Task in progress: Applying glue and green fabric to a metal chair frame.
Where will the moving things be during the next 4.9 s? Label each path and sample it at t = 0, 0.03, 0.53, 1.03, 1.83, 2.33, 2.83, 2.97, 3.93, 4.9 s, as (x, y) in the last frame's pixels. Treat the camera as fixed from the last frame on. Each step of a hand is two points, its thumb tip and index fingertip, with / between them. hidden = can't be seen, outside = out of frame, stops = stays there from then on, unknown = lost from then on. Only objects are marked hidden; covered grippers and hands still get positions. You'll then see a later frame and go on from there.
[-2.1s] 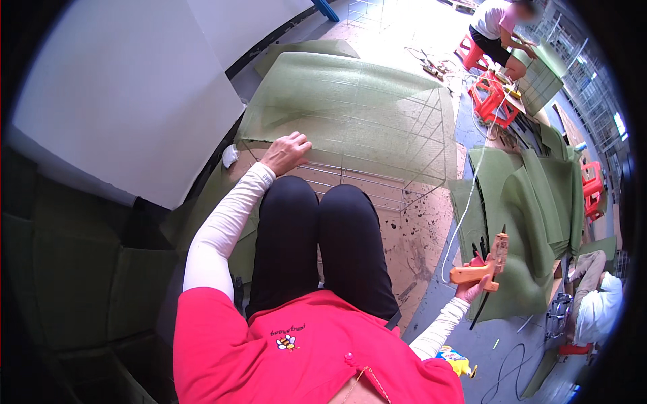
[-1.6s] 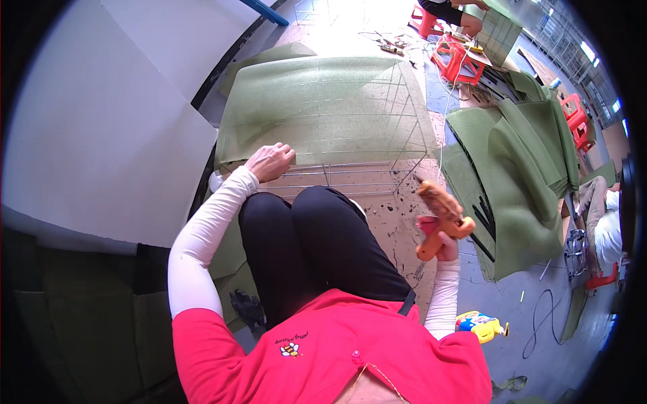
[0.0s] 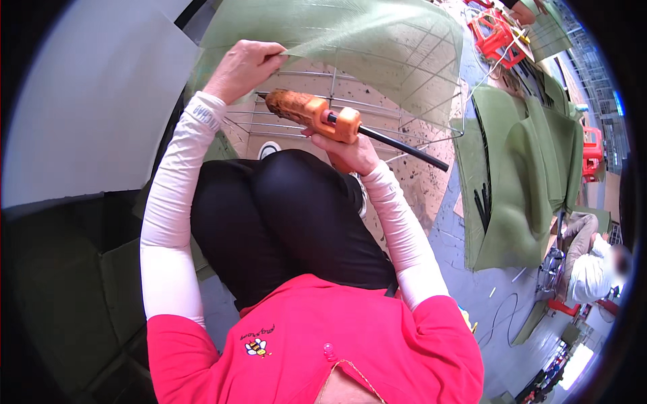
orange hot glue gun: (315, 113) (315, 113) (315, 109) (312, 105) (316, 103) (319, 102) (324, 102) (326, 103) (331, 104) (342, 107)
right hand: (312, 139)/(311, 123) (312, 137)/(312, 123) (307, 135)/(316, 115) (307, 127)/(309, 115) (310, 123)/(311, 115) (313, 124)/(316, 112) (318, 123)/(321, 109) (320, 123)/(321, 110) (325, 123)/(326, 110) (334, 127)/(336, 117)

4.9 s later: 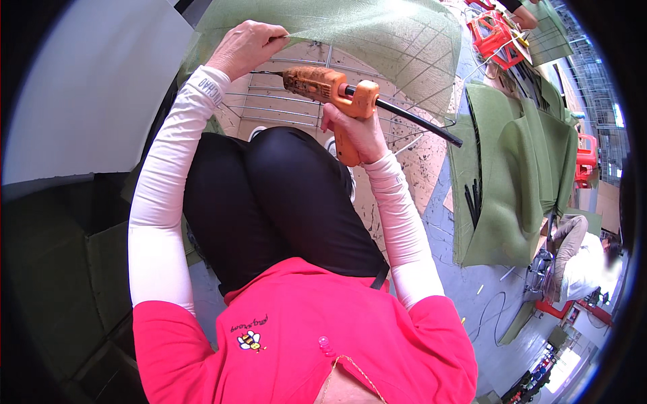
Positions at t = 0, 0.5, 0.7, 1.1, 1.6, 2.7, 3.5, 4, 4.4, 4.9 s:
orange hot glue gun: (335, 89) (329, 86) (327, 84) (334, 87) (339, 89) (349, 93) (356, 97) (359, 98) (364, 98) (368, 102)
right hand: (325, 108)/(328, 98) (320, 104)/(322, 95) (320, 103)/(323, 97) (324, 106)/(328, 97) (329, 107)/(335, 98) (341, 110)/(344, 103) (348, 114)/(351, 100) (350, 116)/(353, 110) (354, 118)/(358, 113) (360, 120)/(362, 115)

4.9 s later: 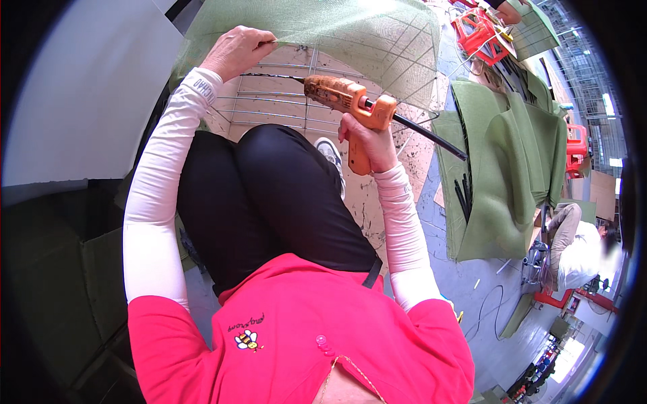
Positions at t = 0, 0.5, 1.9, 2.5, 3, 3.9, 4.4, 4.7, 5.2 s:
orange hot glue gun: (352, 99) (354, 99) (364, 103) (360, 101) (360, 100) (343, 93) (340, 92) (339, 93) (332, 90)
right hand: (344, 117)/(347, 112) (347, 117)/(349, 114) (356, 119)/(358, 114) (352, 118)/(355, 114) (351, 117)/(354, 115) (334, 111)/(338, 105) (332, 108)/(335, 102) (332, 108)/(335, 103) (324, 105)/(327, 102)

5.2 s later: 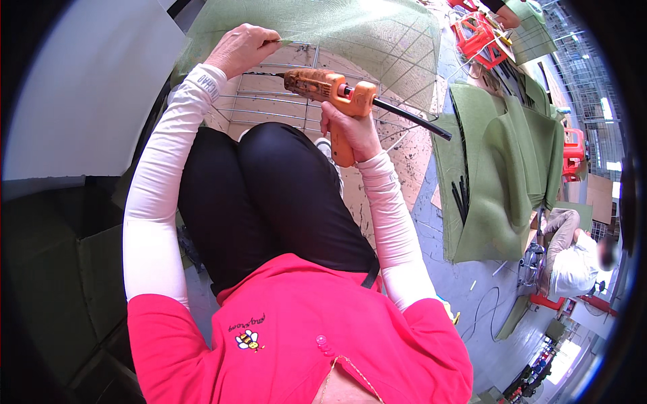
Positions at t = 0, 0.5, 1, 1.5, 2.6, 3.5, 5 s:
orange hot glue gun: (333, 89) (335, 91) (326, 89) (300, 78) (425, 204) (414, 181) (414, 181)
green mesh fabric sheet: (321, 22) (319, 21) (321, 22) hidden (327, 29) (326, 33) (325, 37)
right hand: (324, 104)/(327, 101) (330, 108)/(332, 103) (318, 105)/(321, 100) (295, 93)/(301, 91) (426, 206)/(421, 201) (389, 75)/(383, 81) (441, 122)/(445, 124)

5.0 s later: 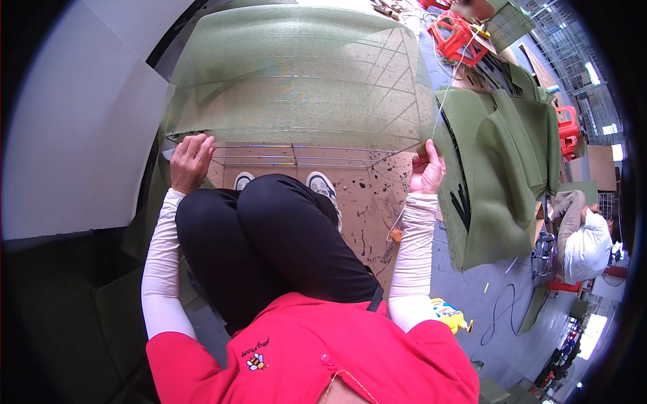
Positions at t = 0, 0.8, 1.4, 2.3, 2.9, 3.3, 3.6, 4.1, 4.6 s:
green mesh fabric sheet: (298, 79) (305, 76) (296, 74) (296, 73) (292, 69) (287, 67) (283, 68) (279, 66) (271, 67)
left hand: (213, 147)/(211, 138) (212, 140)/(209, 134) (219, 136)/(217, 129) (271, 133)/(267, 129) (273, 133)/(270, 128) (256, 137)/(256, 123) (245, 137)/(246, 129) (259, 135)/(261, 122) (284, 151)/(274, 109)
right hand: (427, 141)/(432, 142) (425, 145)/(428, 146) (424, 145)/(424, 146) (428, 148)/(426, 149) (288, 138)/(285, 128) (288, 135)/(287, 130) stops

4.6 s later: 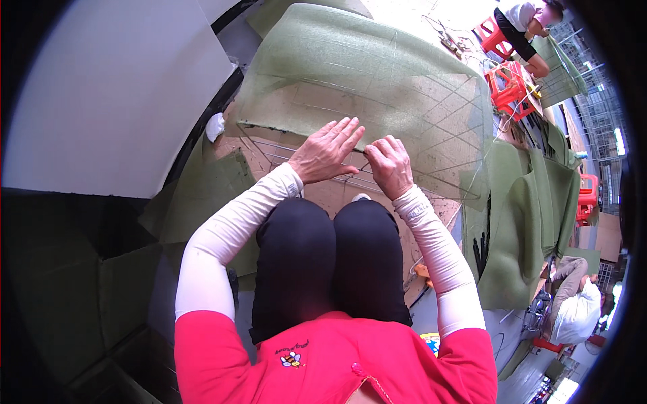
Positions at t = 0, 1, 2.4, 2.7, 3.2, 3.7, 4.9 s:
green mesh fabric sheet: (369, 86) (372, 82) (383, 94) (384, 95) (386, 95) (389, 96) (425, 113)
left hand: (360, 174)/(361, 129) (363, 173)/(371, 129) (349, 156)/(359, 146) (350, 157)/(358, 147) (350, 158)/(357, 148) (370, 164)/(380, 153) (368, 154)/(372, 153)
right hand: (370, 157)/(369, 153) (370, 156)/(369, 152) (379, 166)/(382, 161) (380, 163)/(383, 157) (376, 161)/(384, 158) (387, 164)/(393, 162) (461, 239)/(458, 239)

